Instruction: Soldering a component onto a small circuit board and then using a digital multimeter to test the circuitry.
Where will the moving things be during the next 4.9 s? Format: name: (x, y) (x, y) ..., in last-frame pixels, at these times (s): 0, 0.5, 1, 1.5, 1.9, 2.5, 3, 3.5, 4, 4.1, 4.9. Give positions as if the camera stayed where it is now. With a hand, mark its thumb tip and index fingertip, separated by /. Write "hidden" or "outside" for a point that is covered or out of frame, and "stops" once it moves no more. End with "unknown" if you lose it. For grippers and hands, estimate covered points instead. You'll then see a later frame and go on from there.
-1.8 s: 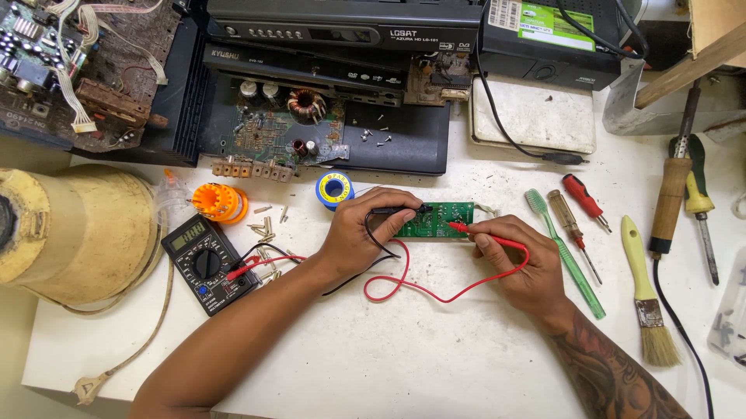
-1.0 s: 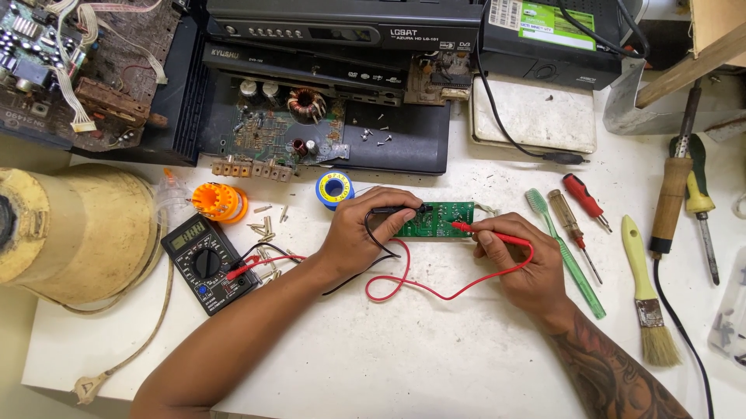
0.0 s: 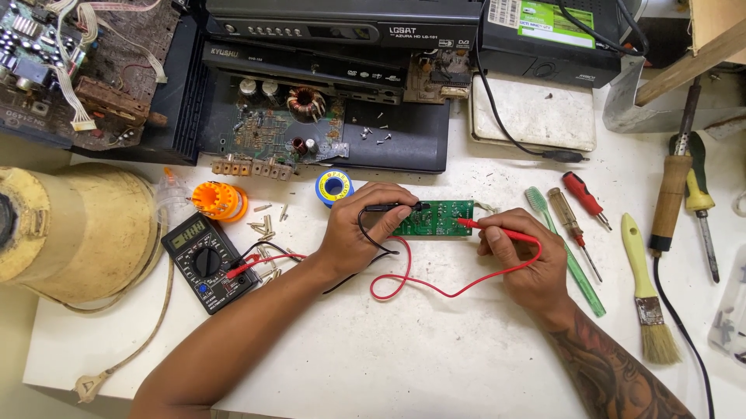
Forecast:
black multimeter probe: (395, 207) (395, 209) (396, 212) (402, 220) stops
left hand: (405, 208)/(413, 201) (406, 208)/(413, 204) (408, 212)/(416, 209) (419, 222)/(424, 217) stops

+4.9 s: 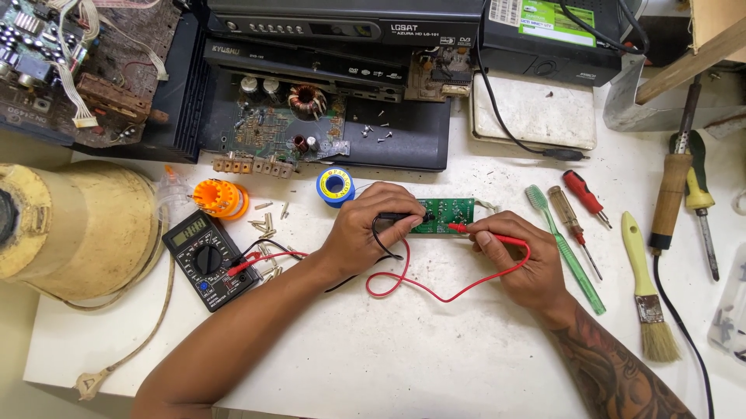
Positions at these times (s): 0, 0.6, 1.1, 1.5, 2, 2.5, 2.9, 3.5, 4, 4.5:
red multimeter probe: (480, 233) (487, 232) (515, 222) (518, 207) (498, 207) (522, 209) (519, 219) (504, 232) stops
right hand: (482, 232)/(470, 229) (492, 233)/(479, 228) (517, 227)/(504, 215) (504, 220)/(505, 200) (484, 226)/(483, 200) (519, 217)/(510, 193) (518, 228)/(516, 201) (508, 232)/(501, 219) (514, 228)/(505, 218) (512, 227)/(502, 217)

